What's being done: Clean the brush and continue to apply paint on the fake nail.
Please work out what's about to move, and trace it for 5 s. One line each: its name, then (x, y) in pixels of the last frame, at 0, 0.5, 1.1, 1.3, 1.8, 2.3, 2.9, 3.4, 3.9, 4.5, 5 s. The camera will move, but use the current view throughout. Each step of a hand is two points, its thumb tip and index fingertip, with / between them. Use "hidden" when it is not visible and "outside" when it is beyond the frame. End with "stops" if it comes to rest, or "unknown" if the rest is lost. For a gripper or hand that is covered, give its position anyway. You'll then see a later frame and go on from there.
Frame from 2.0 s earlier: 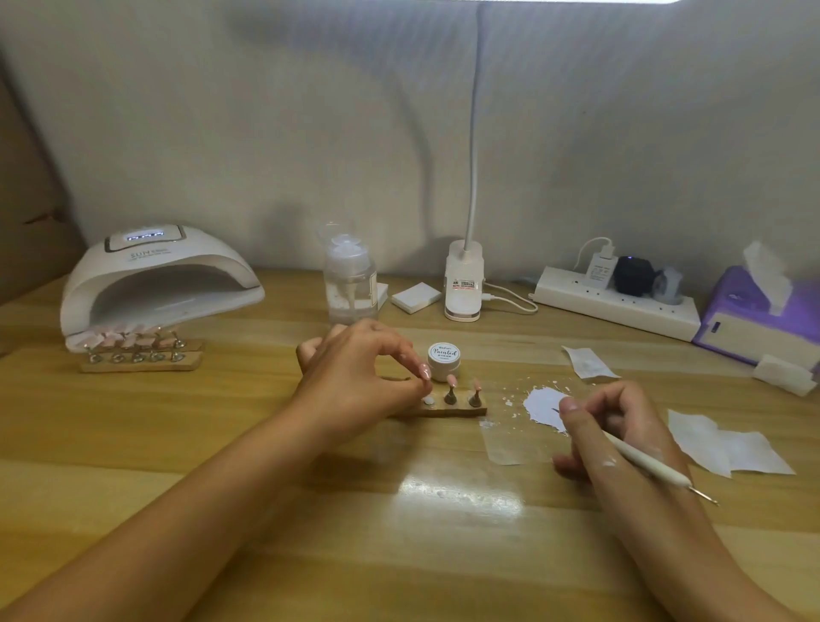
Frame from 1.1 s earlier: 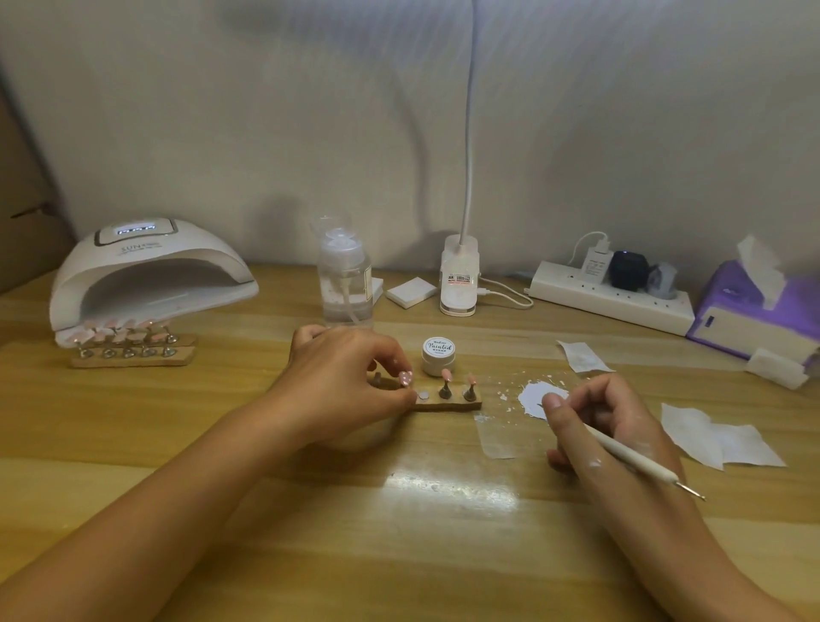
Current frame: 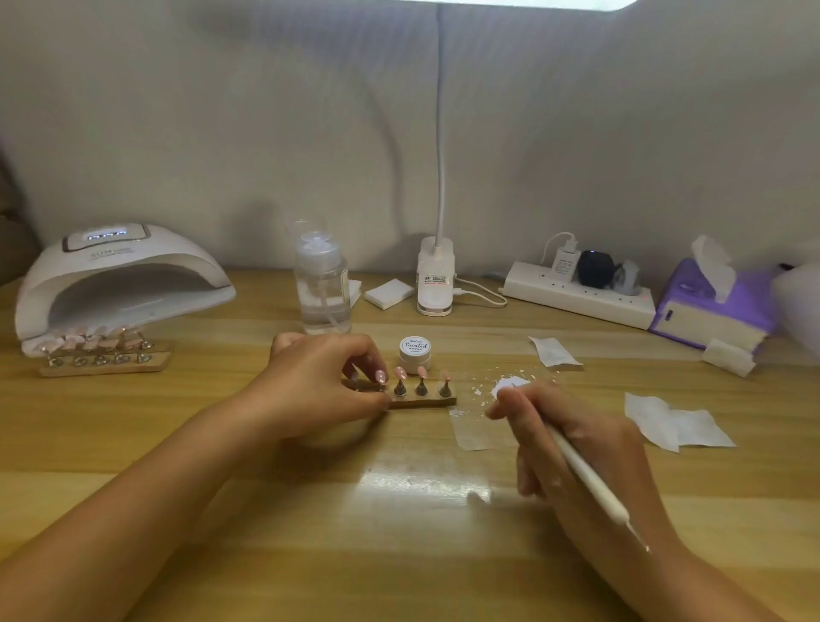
white dotting tool: (583, 472) (577, 357) (604, 439) (576, 459) (569, 487) (597, 482) (623, 386) (590, 401) (629, 402) (580, 420) (575, 422)
small white wipe: (553, 351) (547, 351) (525, 385) (493, 390) (489, 402) (534, 398) (567, 350) (572, 360) stops
pink fake nail on metal stand: (382, 381) (384, 385) (379, 378) (464, 398) (473, 396) (468, 384) (476, 422) (480, 428) stops
left hand: (400, 389)/(387, 373) (395, 387)/(383, 382) (389, 371)/(389, 367) (465, 405)/(473, 393) (481, 404)/(488, 398) (476, 390)/(482, 378) (469, 427)/(485, 429) (483, 439)/(486, 433) (484, 441)/(488, 434) (471, 428)/(473, 429) (468, 430)/(479, 430)
right hand: (507, 392)/(490, 412) (562, 355)/(555, 353) (523, 390)/(525, 376) (514, 408)/(505, 389) (518, 442)/(484, 420) (550, 424)/(522, 393) (562, 347)/(566, 359) (536, 378)/(558, 405) (564, 352)/(582, 369) (504, 399)/(530, 421) (497, 397)/(525, 431)

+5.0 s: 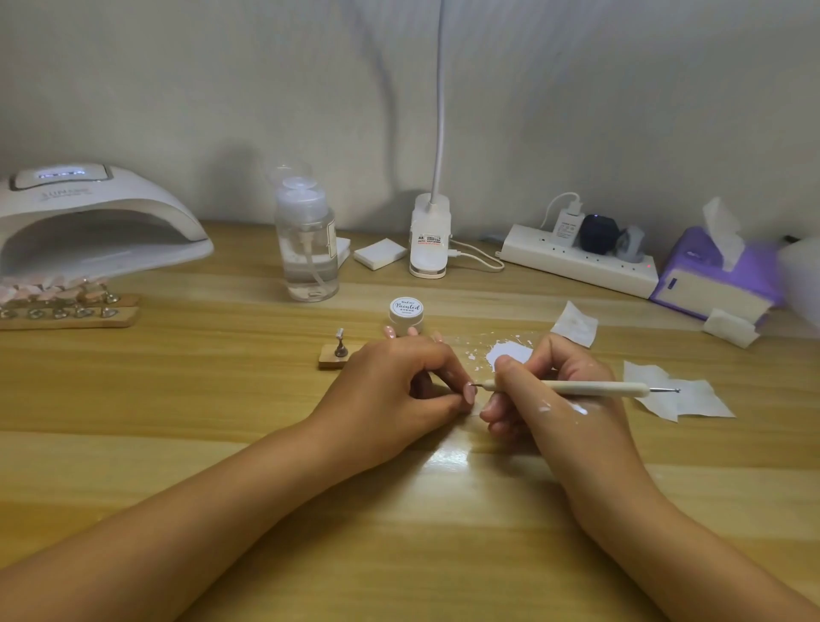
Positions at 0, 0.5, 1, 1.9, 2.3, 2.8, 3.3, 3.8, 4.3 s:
white dotting tool: (577, 387) (575, 387) (574, 387) (581, 386) (613, 373) (586, 374) (575, 410) (576, 392) (576, 393)
right hand: (493, 361)/(523, 395) (496, 361)/(524, 390) (491, 361)/(518, 392) (501, 355)/(526, 386) (551, 329)/(559, 348) (534, 351)/(557, 374) (494, 340)/(512, 352) (498, 381)/(521, 395) (498, 370)/(521, 391)

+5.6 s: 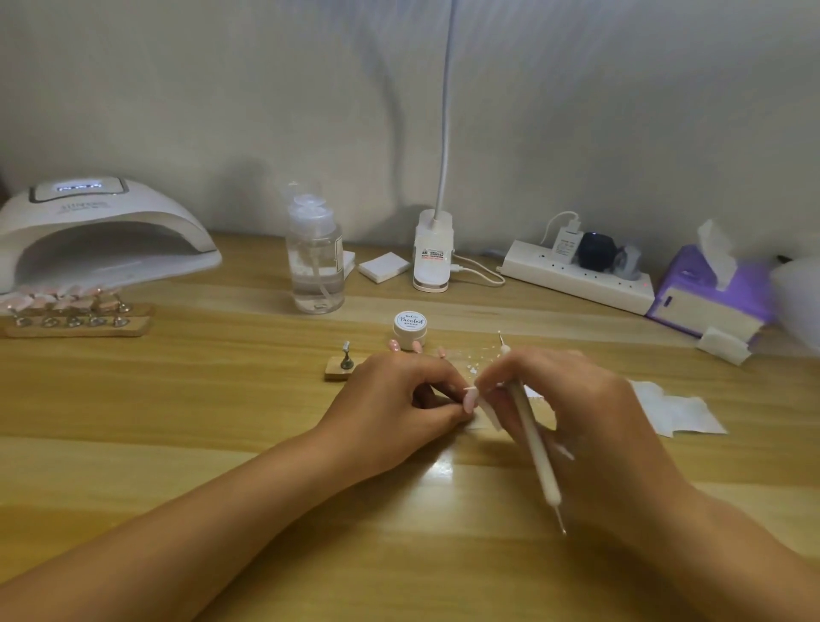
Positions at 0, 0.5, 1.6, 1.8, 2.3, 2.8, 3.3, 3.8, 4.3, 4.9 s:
white dotting tool: (532, 432) (525, 437) (604, 330) (657, 297) (587, 386) (615, 382) (579, 396) (573, 398) stops
small white wipe: (486, 405) (484, 393) (581, 338) (588, 343) stops
right hand: (490, 411)/(485, 395) (499, 410)/(494, 396) (577, 321)/(587, 310) (627, 259)/(614, 289) (539, 367)/(564, 386) (568, 327)/(581, 354) (494, 373)/(530, 396) stops

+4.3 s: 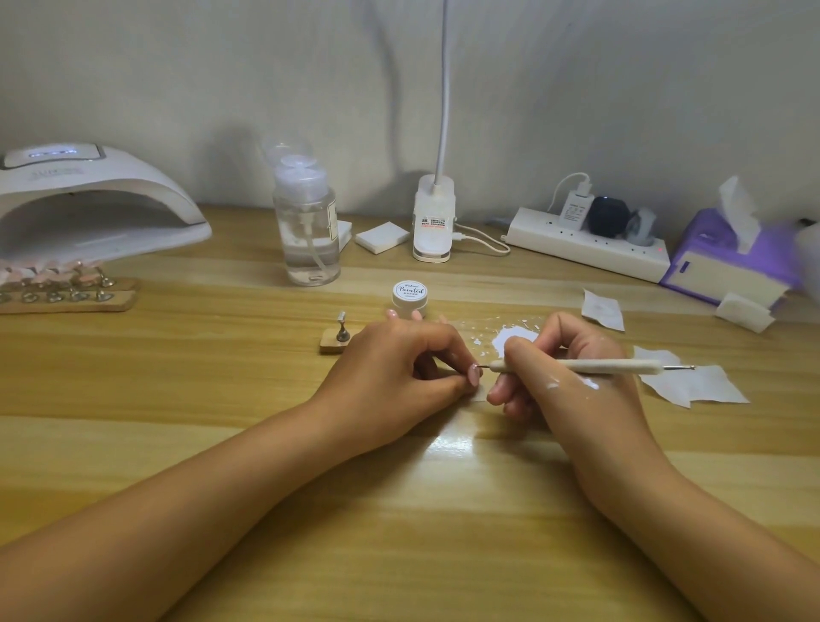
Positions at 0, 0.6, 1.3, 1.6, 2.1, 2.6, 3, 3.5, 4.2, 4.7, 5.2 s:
white dotting tool: (587, 367) (584, 367) (587, 367) (594, 365) (620, 357) (601, 361) (579, 360) (591, 371) (589, 372) (590, 372) (637, 365)
right hand: (502, 350)/(535, 367) (500, 347)/(533, 367) (504, 346)/(536, 366) (511, 340)/(538, 361) (564, 322)/(572, 335) (548, 338)/(566, 351) (545, 298)/(525, 337) (504, 352)/(535, 377) (496, 350)/(526, 376) (499, 352)/(530, 374) (548, 302)/(572, 326)

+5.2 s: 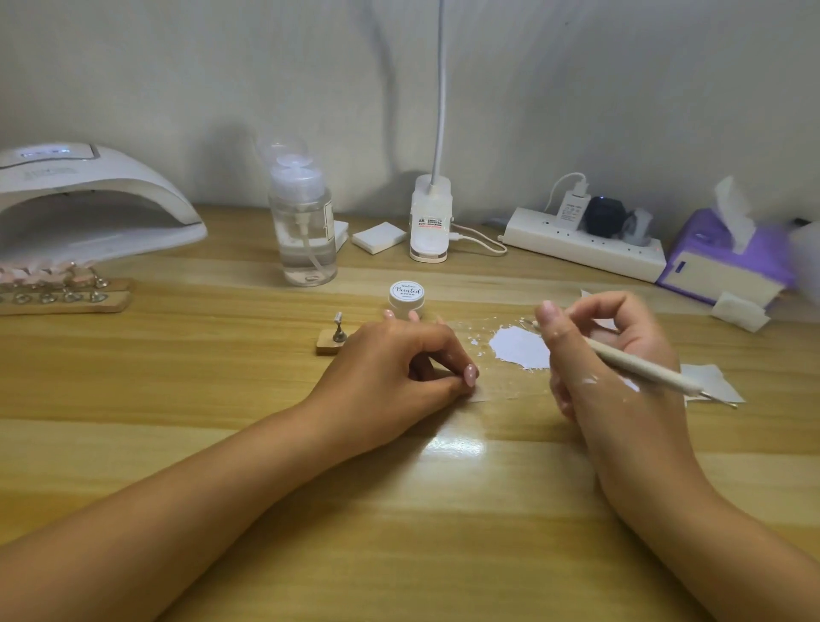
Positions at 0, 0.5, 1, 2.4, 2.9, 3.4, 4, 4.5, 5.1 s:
white dotting tool: (634, 364) (602, 353) (606, 367) (584, 377) (585, 379) (589, 375) (594, 374) (638, 372) (621, 369)
pink fake nail on metal stand: (470, 376) (473, 371) (473, 371) (471, 374) (471, 375) (471, 375) (471, 376) (469, 347) (346, 288)
left hand: (466, 376)/(470, 379) (464, 377)/(475, 378) (470, 376)/(479, 378) (467, 374)/(472, 377) (469, 377)/(474, 378) (468, 378)/(477, 381) (466, 379)/(474, 383) (466, 357)/(477, 354) (371, 316)/(371, 308)
right hand: (545, 301)/(569, 325) (556, 340)/(579, 355) (512, 322)/(531, 347) (502, 369)/(522, 382) (504, 373)/(526, 384) (506, 346)/(535, 370) (512, 336)/(543, 366) (564, 315)/(584, 356) (537, 319)/(567, 364)

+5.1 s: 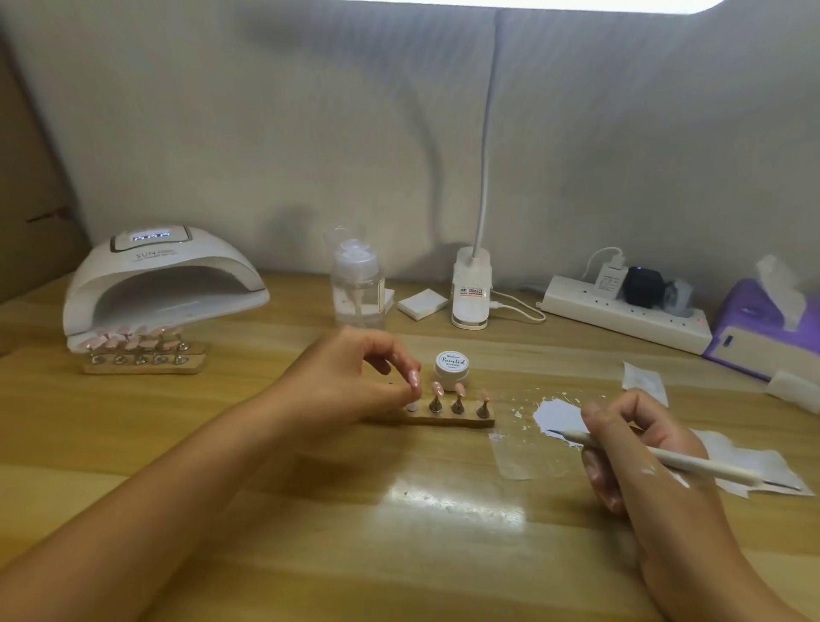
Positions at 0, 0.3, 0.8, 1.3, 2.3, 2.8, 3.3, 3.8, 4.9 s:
white dotting tool: (673, 459) (668, 461) (668, 461) (656, 463) (555, 442) (493, 428) (584, 469) (601, 461) (637, 438)
pink fake nail on metal stand: (414, 382) (413, 397) (408, 406) stops
pink fake nail on metal stand: (459, 399) (459, 399) (459, 399) (459, 399) (459, 399) (459, 409) (527, 448) (531, 453) (525, 450)
wooden nail stand holder strip: (432, 414) (432, 414) (432, 412) (433, 416) (435, 413) (428, 413) (413, 408) stops
left hand: (420, 389)/(421, 382) (421, 408)/(418, 403) (418, 414)/(426, 394) (419, 418)/(427, 398) (424, 415)/(426, 395) (419, 414)/(425, 395) (408, 406)/(415, 356) (523, 455)/(540, 443) (523, 462)/(528, 460)
right hand: (583, 400)/(616, 449) (578, 403)/(605, 451) (575, 403)/(602, 450) (573, 402)/(583, 429) (485, 413)/(490, 408) (466, 421)/(457, 385) (518, 463)/(535, 406) (525, 442)/(549, 406) (589, 411)/(607, 428)

